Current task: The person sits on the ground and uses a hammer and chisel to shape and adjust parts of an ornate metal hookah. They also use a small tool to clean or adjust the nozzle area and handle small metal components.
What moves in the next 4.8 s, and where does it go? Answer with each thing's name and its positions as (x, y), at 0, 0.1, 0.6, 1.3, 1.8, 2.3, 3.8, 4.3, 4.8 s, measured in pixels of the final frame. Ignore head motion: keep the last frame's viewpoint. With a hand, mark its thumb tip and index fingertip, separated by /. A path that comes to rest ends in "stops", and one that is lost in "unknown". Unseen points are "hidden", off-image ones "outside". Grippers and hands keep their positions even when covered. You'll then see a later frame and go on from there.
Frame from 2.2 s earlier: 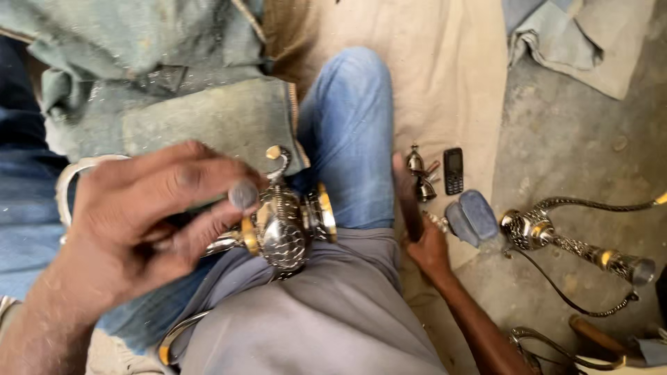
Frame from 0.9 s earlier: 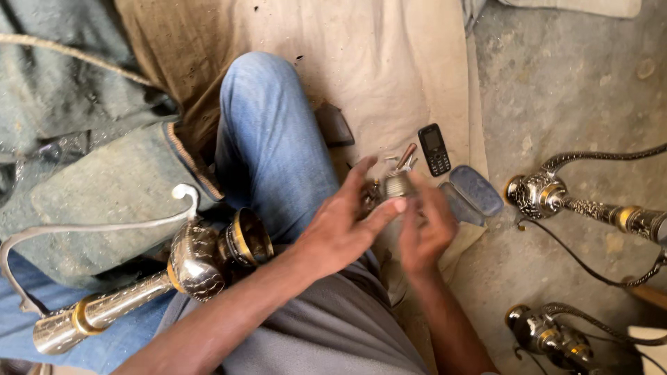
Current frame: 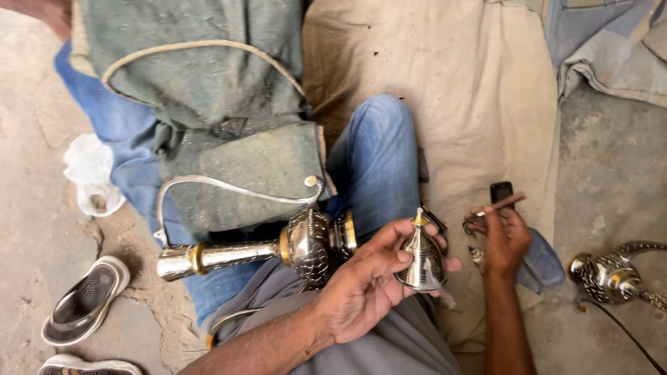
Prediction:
bell-shaped metal lid with brass tip: (421, 260) (409, 261) (398, 257) (401, 262) (400, 262) (399, 265) (414, 267) stops
small pointed engraving tool: (498, 205) (501, 214) (470, 274) (451, 267) (443, 267) (450, 277) (474, 279) (464, 271) (463, 280)
left hand: (401, 254)/(431, 234) (395, 236)/(426, 234) (386, 230)/(410, 234) (394, 236)/(417, 242) (394, 235)/(415, 242) (395, 235)/(415, 245) (423, 305)/(429, 244) (420, 300)/(428, 241) (422, 300)/(430, 238)
right hand: (486, 196)/(486, 194) (497, 212)/(519, 192) (440, 275)/(470, 241) (427, 265)/(442, 253) (427, 267)/(441, 255) (426, 279)/(439, 276) (448, 279)/(462, 273) (445, 269)/(460, 263) (440, 278)/(452, 273)

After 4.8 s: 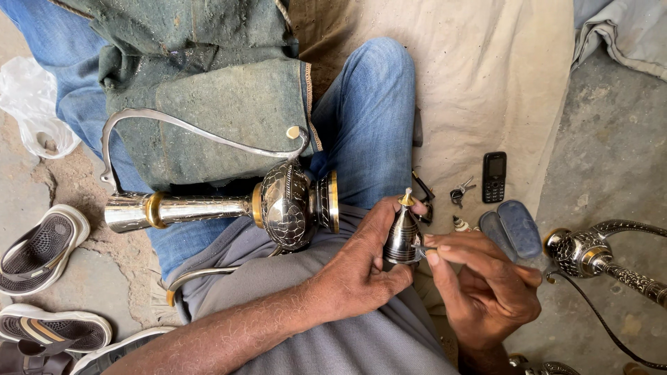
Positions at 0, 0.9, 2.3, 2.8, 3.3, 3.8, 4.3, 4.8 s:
bell-shaped metal lid with brass tip: (404, 234) (407, 228) (253, 77) (246, 76) (247, 72) (248, 69) (268, 130) (270, 129)
small pointed engraving tool: (453, 253) (456, 244) (299, 78) (309, 74) (295, 76) (298, 85) (314, 108) (317, 108)
left hand: (407, 271)/(423, 206) (421, 264)/(422, 192) (252, 121)/(239, 84) (248, 119)/(231, 79) (247, 114)/(235, 76) (244, 107)/(236, 71) (258, 161)/(252, 126) (262, 159)/(254, 128)
right hand: (429, 249)/(443, 246) (452, 240)/(468, 232) (291, 83)/(289, 59) (296, 74)/(297, 52) (291, 81)/(286, 66) (302, 91)/(294, 77) (316, 114)/(313, 89) (317, 120)/(314, 96)

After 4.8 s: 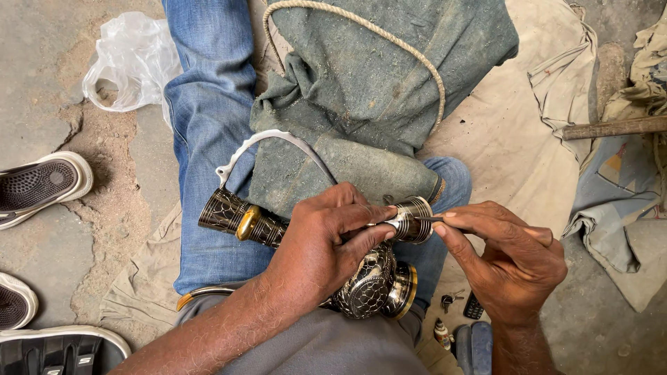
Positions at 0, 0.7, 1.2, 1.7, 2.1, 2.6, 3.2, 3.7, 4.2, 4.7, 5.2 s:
bell-shaped metal lid with brass tip: (411, 220) (406, 201) (407, 189) (396, 164) (400, 163) (404, 183) (406, 181) (408, 179) (409, 180) (500, 217) (507, 234)
small pointed engraving tool: (450, 220) (446, 221) (444, 209) (436, 179) (434, 174) (433, 185) (430, 184) (430, 183) (427, 197) (531, 237) (509, 287)
left hand: (390, 239)/(394, 212) (388, 216)/(386, 191) (389, 207)/(384, 181) (377, 177)/(374, 155) (378, 174)/(375, 154) (380, 175)/(378, 171) (382, 169)/(384, 166) (384, 168)/(385, 167) (385, 169)/(384, 168) (505, 244)/(522, 195) (431, 253)/(447, 216)
right hand: (439, 226)/(458, 213) (442, 221)/(459, 216) (438, 211)/(457, 206) (423, 175)/(439, 169) (423, 168)/(439, 162) (424, 183)/(440, 179) (420, 188)/(432, 180) (422, 188)/(434, 181) (421, 200)/(430, 196) (485, 222)/(536, 219) (427, 253)/(438, 256)

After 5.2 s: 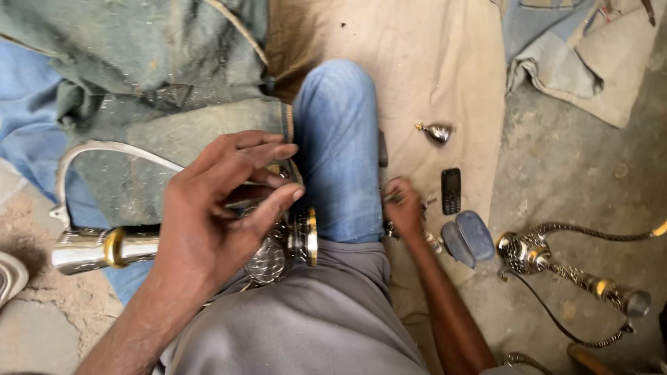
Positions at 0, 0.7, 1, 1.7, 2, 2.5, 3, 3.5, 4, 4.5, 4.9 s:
bell-shaped metal lid with brass tip: hidden (429, 207) (356, 217) (239, 149) (248, 148) (243, 146) (240, 146) (240, 146) (252, 145) (273, 139) (278, 139)
small pointed engraving tool: (440, 177) (453, 231) (418, 234) (302, 134) (297, 140) (307, 132) (305, 137) (311, 129) (311, 138) (316, 126) (312, 140)
left hand: (297, 194)/(293, 148) (354, 249)/(360, 207) (332, 239)/(385, 205) (229, 168)/(233, 116) (237, 128)/(246, 99) (231, 116)/(246, 96) (231, 114)/(243, 92) (228, 115)/(243, 93) (249, 116)/(253, 94) (271, 102)/(266, 82) (276, 101)/(272, 81)
right hand: (369, 178)/(380, 176) (431, 214)/(448, 216) (376, 227)/(391, 203) (289, 140)/(292, 125) (282, 153)/(281, 125) (280, 139)/(281, 125) (274, 147)/(274, 138) (288, 132)/(290, 121) (292, 137)/(291, 130) (299, 132)/(301, 120) (297, 147)/(295, 141)

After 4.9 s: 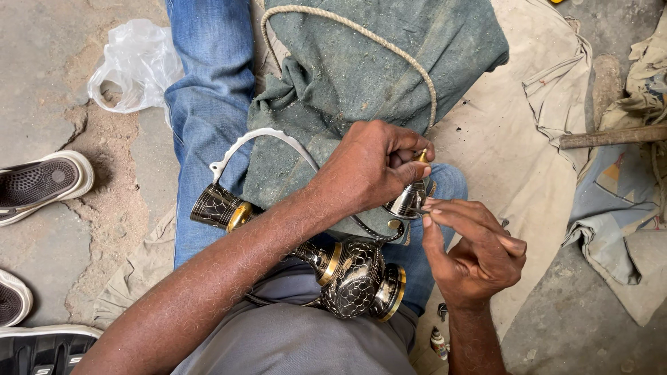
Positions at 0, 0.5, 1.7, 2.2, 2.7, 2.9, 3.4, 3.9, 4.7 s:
bell-shaped metal lid with brass tip: (409, 198) (410, 200) (394, 189) (397, 201) (398, 203) (398, 202) (399, 202) (401, 200) (397, 221)
left hand: (428, 172)/(428, 155) (428, 172)/(428, 159) (377, 173)/(368, 167) (376, 228)/(378, 207) (373, 240)/(381, 215) (370, 241)/(382, 217) (373, 249)/(384, 218) (374, 246)/(385, 215) (377, 233)/(379, 213)
right hand: (427, 213)/(437, 210) (429, 207)/(441, 202) (440, 219)/(451, 207) (433, 222)/(446, 212) (424, 215)/(441, 208) (423, 209)/(438, 205) (429, 207)/(446, 198) (427, 212)/(442, 203) (422, 228)/(435, 216)

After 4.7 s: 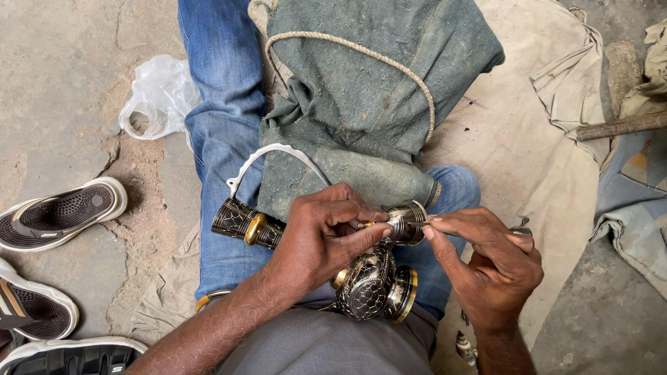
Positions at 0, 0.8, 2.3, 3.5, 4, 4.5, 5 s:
bell-shaped metal lid with brass tip: (404, 223) (402, 222) (392, 174) (385, 149) stops
small pointed engraving tool: (450, 226) (445, 221) (448, 193) (430, 167) (428, 156) (421, 158) (420, 163)
left hand: (386, 236)/(387, 217) (382, 233)/(382, 217) (371, 201)/(375, 181) (362, 163)/(361, 146) (365, 161)/(367, 146) stops
right hand: (429, 229)/(441, 216) (429, 225)/(438, 214) (421, 184)/(432, 175) (406, 159)/(417, 149) (407, 149)/(416, 139) (405, 158)/(413, 148) (404, 167)/(410, 161)

